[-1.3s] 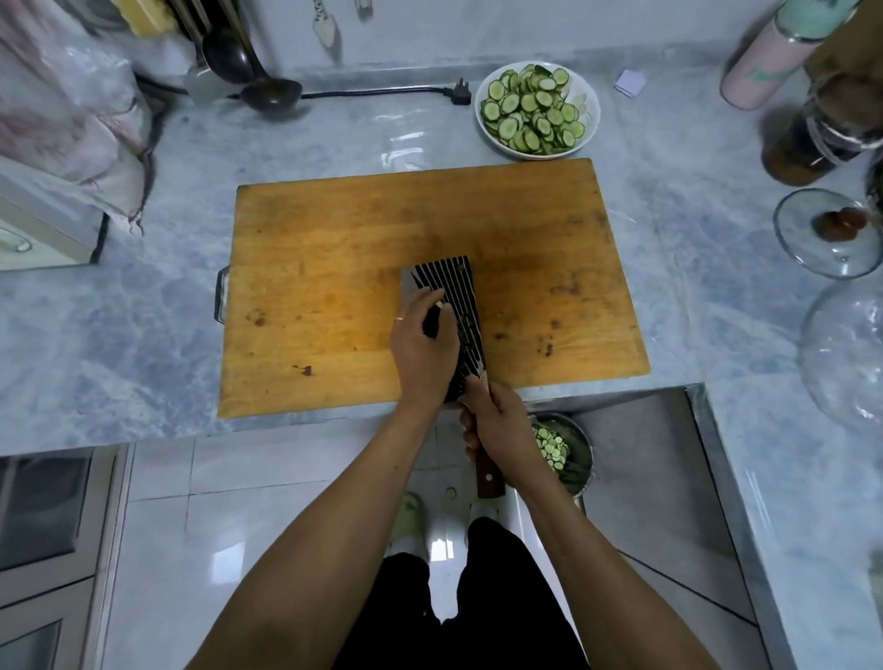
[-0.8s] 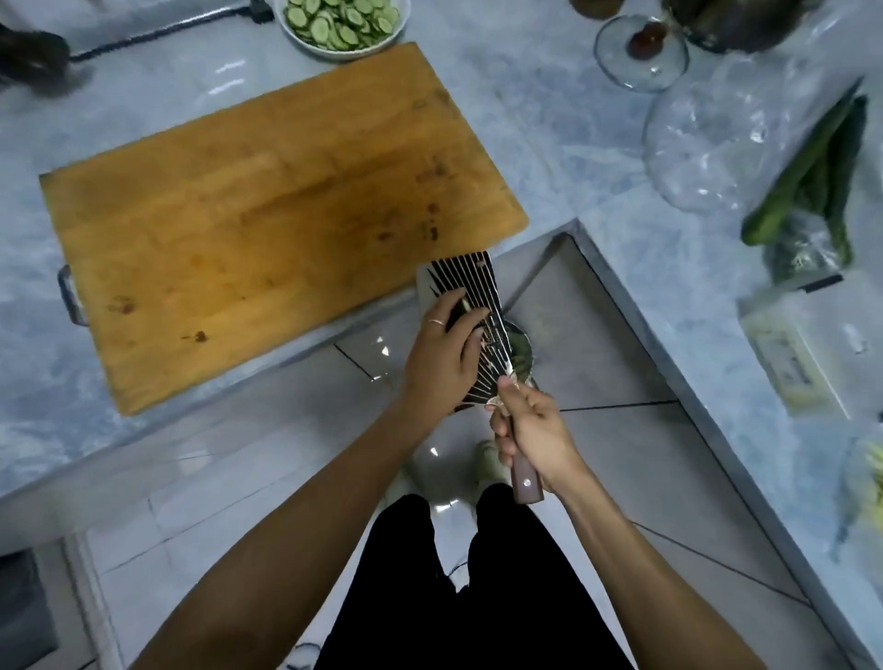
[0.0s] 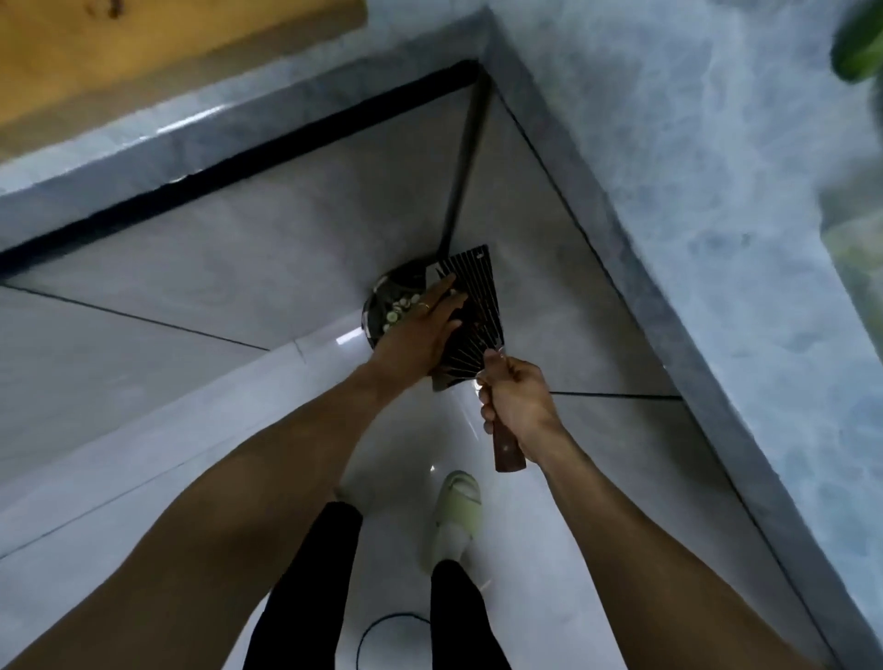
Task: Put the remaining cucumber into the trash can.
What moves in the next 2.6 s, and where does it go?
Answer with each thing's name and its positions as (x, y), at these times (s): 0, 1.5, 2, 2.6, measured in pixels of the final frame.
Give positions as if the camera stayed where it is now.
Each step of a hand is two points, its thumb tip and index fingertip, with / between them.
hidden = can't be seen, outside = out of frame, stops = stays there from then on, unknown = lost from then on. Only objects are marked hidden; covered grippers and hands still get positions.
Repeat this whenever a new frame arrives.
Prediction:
black striped cleaver with wooden handle: (477, 336) outside outside outside
left hand: (450, 325)/(454, 308) outside unknown
right hand: (487, 354)/(480, 382) (314, 208)/(364, 396) outside outside

